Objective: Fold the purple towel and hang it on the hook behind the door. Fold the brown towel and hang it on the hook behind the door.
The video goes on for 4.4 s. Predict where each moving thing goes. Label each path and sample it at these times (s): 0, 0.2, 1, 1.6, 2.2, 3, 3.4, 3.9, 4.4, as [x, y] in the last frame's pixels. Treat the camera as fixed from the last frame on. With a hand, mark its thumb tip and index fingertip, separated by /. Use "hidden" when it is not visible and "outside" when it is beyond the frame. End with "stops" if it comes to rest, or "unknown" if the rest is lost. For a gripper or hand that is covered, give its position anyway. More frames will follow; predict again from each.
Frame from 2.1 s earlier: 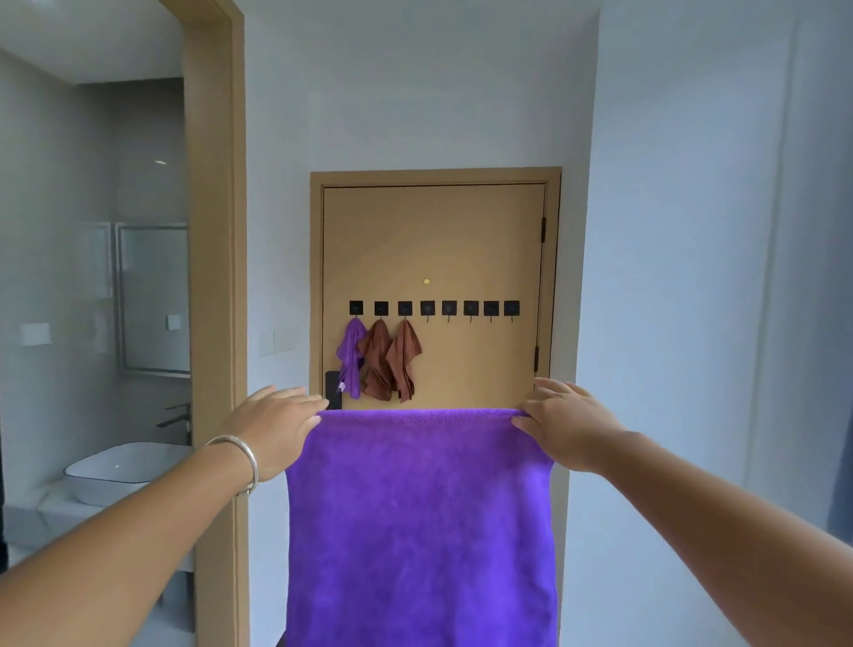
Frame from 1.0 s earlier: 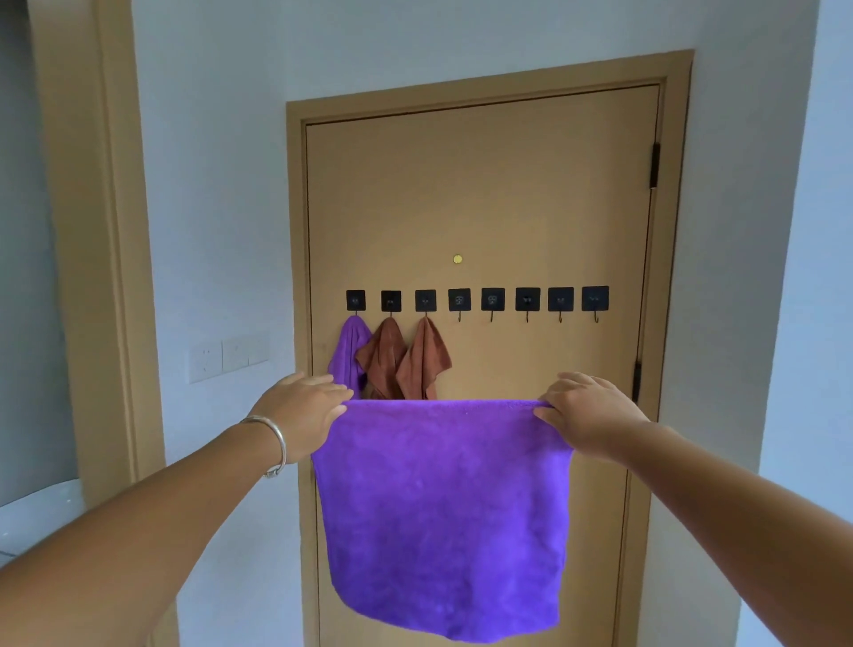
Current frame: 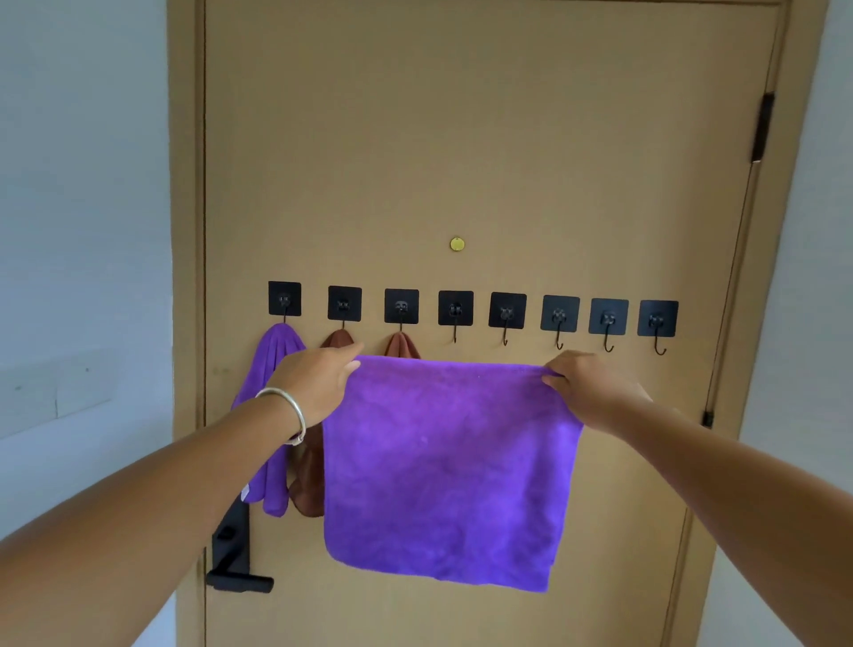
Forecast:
purple towel: [448, 470] [452, 446] [443, 406] [448, 423] [453, 420] [453, 420] hidden hidden hidden
left hand: [352, 358]/[359, 344] [345, 356]/[385, 335] [382, 325]/[419, 315] [429, 378]/[428, 379] [453, 322]/[445, 327] [660, 384]/[671, 337] [851, 497]/outside unknown
right hand: [547, 370]/[550, 385] [539, 353]/[545, 372] [496, 332]/[472, 323] [473, 375]/[461, 357] [516, 346]/[509, 343] [716, 395]/[739, 350] outside unknown

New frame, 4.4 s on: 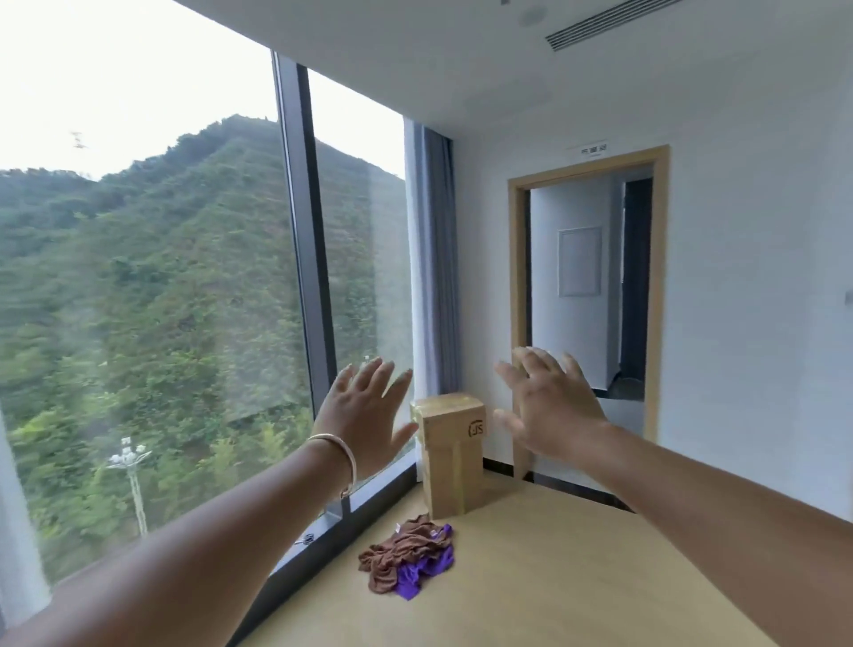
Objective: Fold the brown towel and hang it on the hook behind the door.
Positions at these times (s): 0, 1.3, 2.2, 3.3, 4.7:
left hand: [420, 417]/[411, 361] [629, 342]/[625, 317] [687, 315]/[683, 298] [619, 314]/[611, 303] [457, 355]/[444, 349]
right hand: [492, 405]/[495, 355] [671, 345]/[680, 321] [729, 322]/[734, 306] [640, 311]/[637, 300] [469, 351]/[459, 344]

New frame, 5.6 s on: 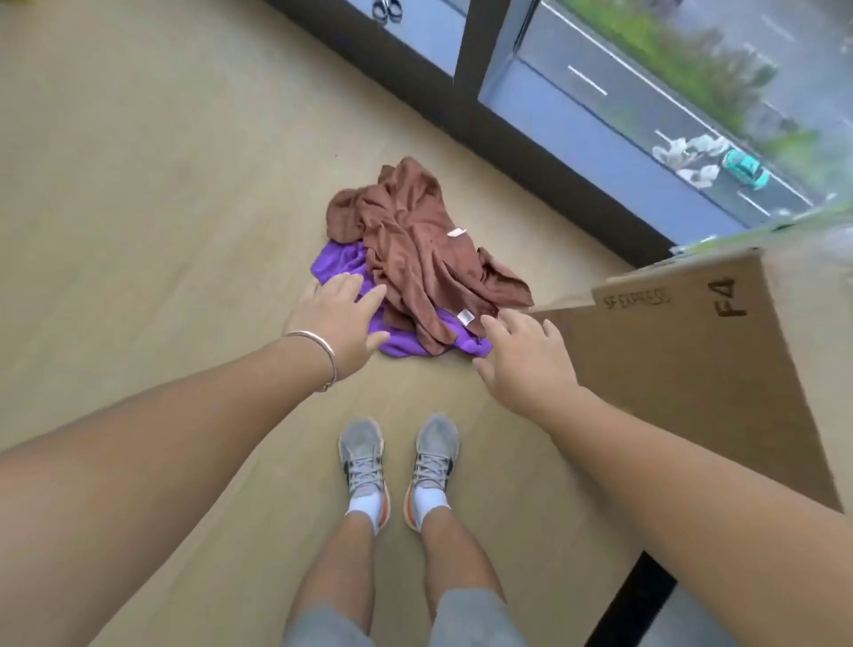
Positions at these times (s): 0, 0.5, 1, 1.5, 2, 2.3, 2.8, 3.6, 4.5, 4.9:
brown towel: [397, 247] [397, 247] [404, 272] [364, 239] [241, 227] [30, 203] outside [268, 457] [316, 399] [310, 395]
left hand: [388, 324]/[381, 276] [424, 347]/[434, 325] [448, 328]/[442, 324] [407, 278]/[400, 270] [131, 194]/[122, 213] outside outside [310, 570]/[310, 571] [204, 424]/[207, 426] [271, 426]/[246, 411]
right hand: [477, 357]/[486, 317] [454, 365]/[464, 344] [444, 344]/[458, 322] [367, 322]/[391, 307] [324, 231]/[318, 225] [121, 145]/[81, 122] outside [401, 442]/[388, 448] [301, 314]/[296, 312] [318, 357]/[300, 342]

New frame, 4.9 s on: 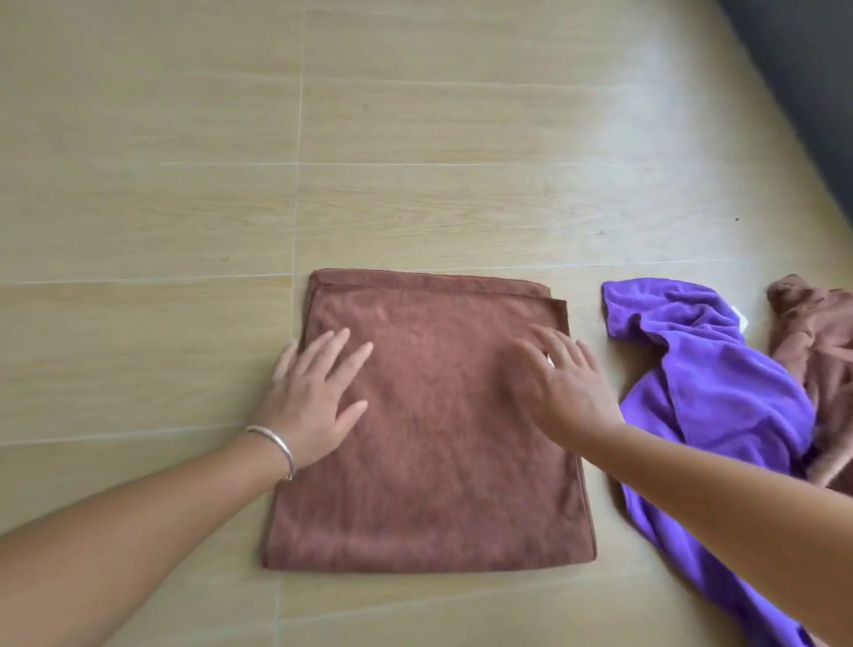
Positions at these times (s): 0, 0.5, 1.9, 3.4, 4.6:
brown towel: [433, 424] [415, 365] hidden hidden hidden
right hand: [521, 386]/[520, 343] [465, 382]/[470, 334] unknown

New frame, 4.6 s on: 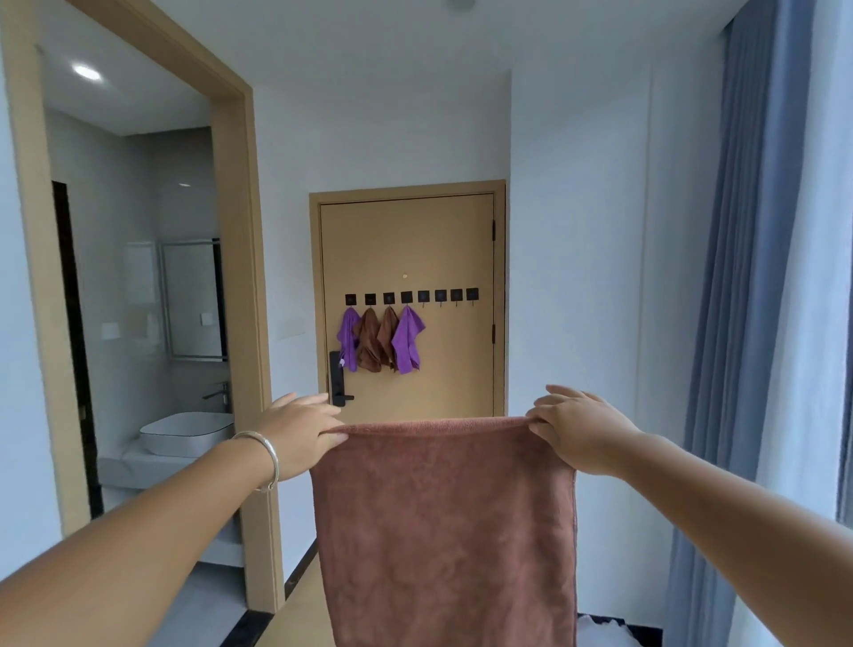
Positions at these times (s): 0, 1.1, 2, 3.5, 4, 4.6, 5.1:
brown towel: [448, 534] [423, 387] [423, 356] [423, 327] [424, 337] stops
left hand: [345, 426]/[351, 420] [380, 356]/[376, 364] [394, 333]/[397, 334] [408, 311]/[413, 308] [415, 331]/[416, 330] [421, 311]/[419, 312] [453, 320]/[458, 313]
right hand: [532, 417]/[523, 413] [460, 348]/[461, 351] [450, 330]/[451, 332] [435, 307]/[433, 305] [428, 323]/[426, 320] [441, 327]/[439, 325] [469, 323]/[467, 322]

